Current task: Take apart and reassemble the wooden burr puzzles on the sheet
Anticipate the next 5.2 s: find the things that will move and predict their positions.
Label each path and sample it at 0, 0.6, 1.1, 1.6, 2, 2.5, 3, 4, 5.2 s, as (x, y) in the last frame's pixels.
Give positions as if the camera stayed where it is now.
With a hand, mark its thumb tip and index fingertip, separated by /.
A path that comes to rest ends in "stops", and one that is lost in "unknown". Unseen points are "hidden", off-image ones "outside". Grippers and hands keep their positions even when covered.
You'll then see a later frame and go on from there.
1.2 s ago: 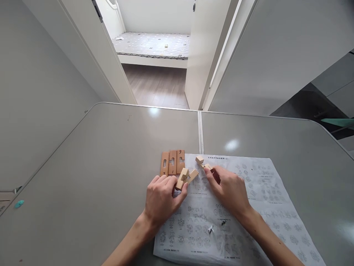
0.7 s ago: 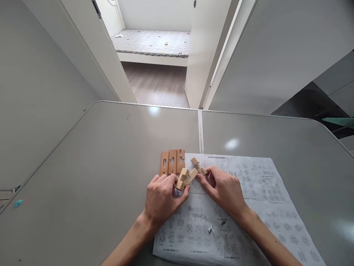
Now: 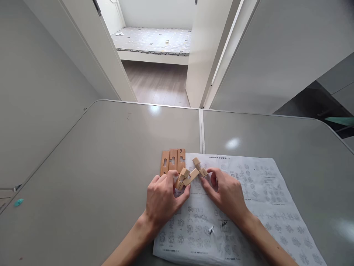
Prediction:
left hand: (186, 184)/(179, 179) (187, 184)/(179, 178) (196, 213)/(191, 228) (197, 213)/(193, 227) (198, 213)/(192, 226) (199, 213)/(193, 225) stops
right hand: (203, 178)/(207, 176) (206, 177)/(207, 175) (209, 176)/(209, 180) stops

